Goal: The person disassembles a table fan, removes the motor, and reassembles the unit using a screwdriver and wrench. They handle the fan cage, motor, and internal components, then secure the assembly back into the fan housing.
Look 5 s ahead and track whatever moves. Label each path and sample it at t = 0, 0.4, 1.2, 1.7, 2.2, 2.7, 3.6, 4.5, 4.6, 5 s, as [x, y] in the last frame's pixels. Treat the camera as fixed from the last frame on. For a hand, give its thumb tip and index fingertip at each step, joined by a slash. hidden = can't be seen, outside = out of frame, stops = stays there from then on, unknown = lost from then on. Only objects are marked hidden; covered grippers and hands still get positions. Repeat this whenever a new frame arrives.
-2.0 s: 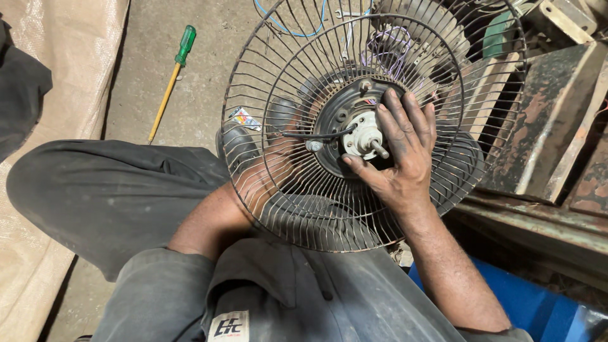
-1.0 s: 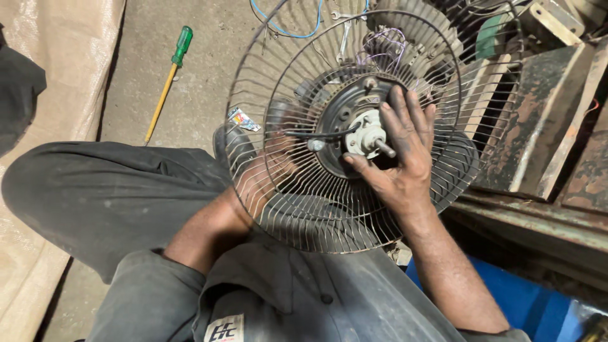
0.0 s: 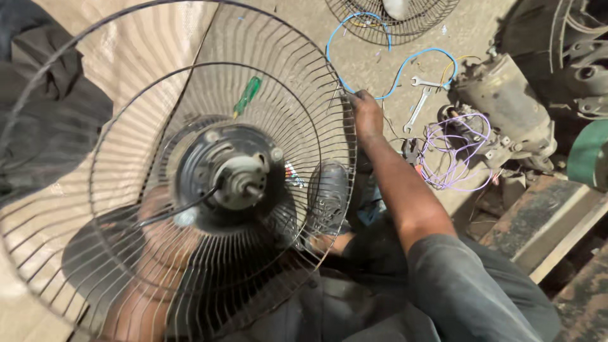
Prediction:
wire fan cage with attached motor and bracket: [228, 179] [251, 177] [254, 206] [260, 188] [271, 193] [271, 193] [295, 214] [294, 205] stops
left hand: [184, 193]/[203, 171] [168, 234]/[190, 203] [210, 237]/[228, 215] [218, 216]/[230, 200] [224, 226]/[241, 216] [224, 225]/[241, 215] [244, 258]/[251, 216] [250, 246]/[258, 216] [251, 246]/[259, 218] [252, 242]/[255, 208]
right hand: [352, 102]/[353, 97] [330, 158]/[334, 146] [257, 241]/[272, 232] [279, 216]/[290, 197] [297, 215]/[305, 199] [290, 222]/[302, 205] [312, 224]/[324, 217] [309, 220]/[319, 209] [308, 214]/[320, 207] [308, 207]/[316, 200]

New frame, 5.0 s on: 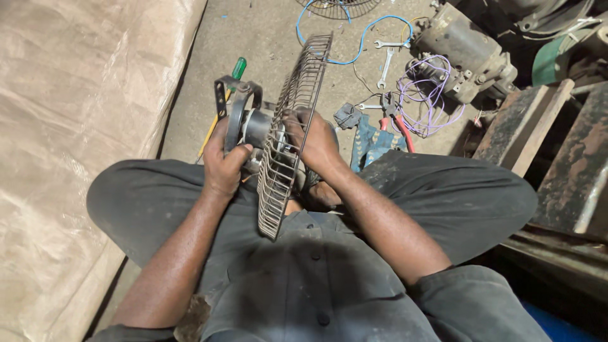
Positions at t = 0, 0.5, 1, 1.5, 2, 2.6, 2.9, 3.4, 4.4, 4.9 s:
wire fan cage with attached motor and bracket: [282, 134] [281, 130] [280, 132] [265, 123] [266, 115] [284, 130] [284, 134] [284, 134] [281, 128] [280, 128]
left hand: [244, 146]/[243, 119] [244, 144]/[246, 119] [245, 144]/[246, 118] [235, 136]/[238, 117] [249, 92]/[253, 98] [301, 103]/[297, 106] [308, 53]/[309, 53] [303, 32]/[308, 23] [275, 120]/[270, 118] [279, 125]/[274, 122]
right hand: [289, 118]/[297, 119] [289, 124]/[295, 119] [288, 120]/[294, 117] [292, 115]/[288, 111] [297, 174]/[292, 119] [339, 121]/[348, 106] [338, 78]/[336, 72] [333, 63]/[336, 60] [349, 107]/[346, 108] [343, 108]/[342, 107]

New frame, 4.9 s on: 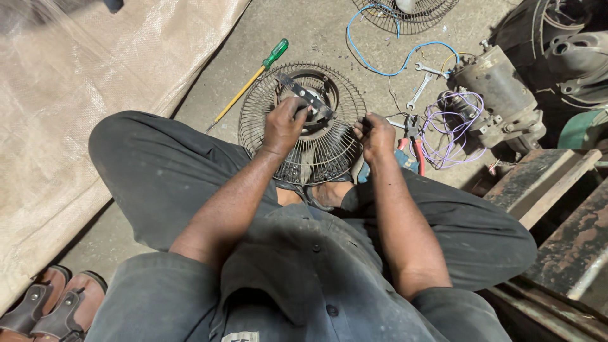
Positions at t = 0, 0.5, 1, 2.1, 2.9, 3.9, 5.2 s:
wire fan cage with attached motor and bracket: [303, 116] [305, 116] [304, 116] [311, 119] [302, 113] [304, 116] [330, 108]
left hand: [306, 108]/[303, 104] [306, 111]/[304, 106] [300, 114]/[304, 107] [288, 105]/[284, 86] [299, 109]/[289, 108] [292, 104]/[285, 111] [306, 133]/[298, 125]
right hand: [370, 114]/[369, 113] [365, 110]/[361, 109] [329, 108]/[317, 106] [378, 131]/[365, 137] [375, 130]/[367, 135] [376, 131]/[369, 134] [427, 55]/[424, 61]

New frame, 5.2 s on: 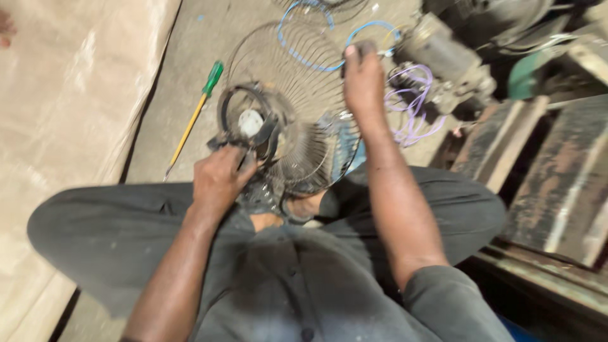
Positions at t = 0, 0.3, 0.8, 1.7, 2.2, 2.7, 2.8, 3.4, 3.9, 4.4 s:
wire fan cage with attached motor and bracket: [275, 122] [290, 127] [300, 133] stops
left hand: [252, 160]/[242, 154] [254, 156]/[257, 161] [259, 145]/[259, 146] [267, 138]/[263, 153] [273, 150]/[267, 146] [270, 147]/[265, 158] [270, 150]/[260, 155] [268, 142]/[273, 157] [274, 146]/[267, 148] [268, 144]/[271, 156]
right hand: [350, 49]/[350, 54] [359, 65]/[365, 66] [351, 69]/[358, 71] [364, 68]/[368, 75] [358, 69]/[362, 77] stops

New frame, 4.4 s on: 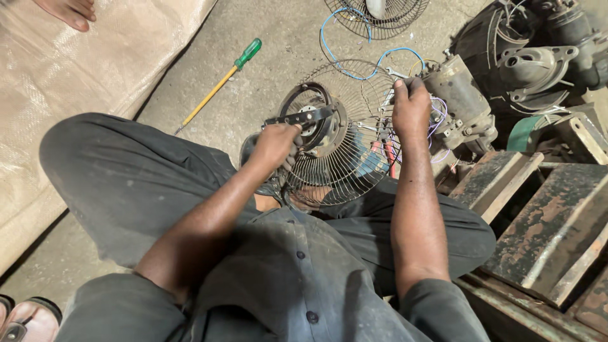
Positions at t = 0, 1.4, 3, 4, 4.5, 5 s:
wire fan cage with attached motor and bracket: [333, 129] [331, 121] [299, 132] [283, 147] [272, 150] [285, 142]
left hand: [297, 128]/[296, 141] [305, 130]/[310, 125] [277, 160]/[278, 162] [267, 196]/[275, 199] [259, 185]/[262, 186] [264, 179]/[263, 185]
right hand: [398, 81]/[399, 88] [394, 71]/[396, 79] [341, 37]/[351, 38] [271, 49]/[275, 42] [265, 57]/[275, 52] [287, 37]/[290, 37]

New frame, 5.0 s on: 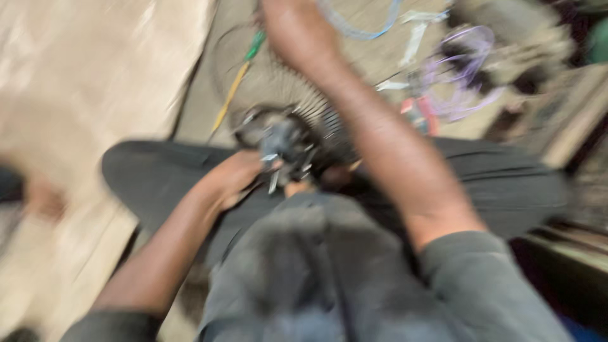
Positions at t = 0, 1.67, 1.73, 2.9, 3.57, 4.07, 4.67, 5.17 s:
wire fan cage with attached motor and bracket: [287, 123] [291, 116] [292, 116] [287, 115] [282, 108] [262, 94] [408, 150] [393, 149]
left hand: [277, 164]/[280, 169] [273, 147]/[273, 143] [273, 153]/[277, 150] [262, 148]/[273, 155] [256, 152]/[237, 142] [202, 78]/[210, 69] [398, 113]/[411, 109] [354, 126]/[362, 116]
right hand: [259, 18]/[264, 17] [286, 4]/[298, 3] [292, 5]/[301, 7] [370, 36]/[368, 50] [349, 28]/[342, 40] [287, 14]/[276, 27] outside/[592, 11] [594, 6]/[574, 7]

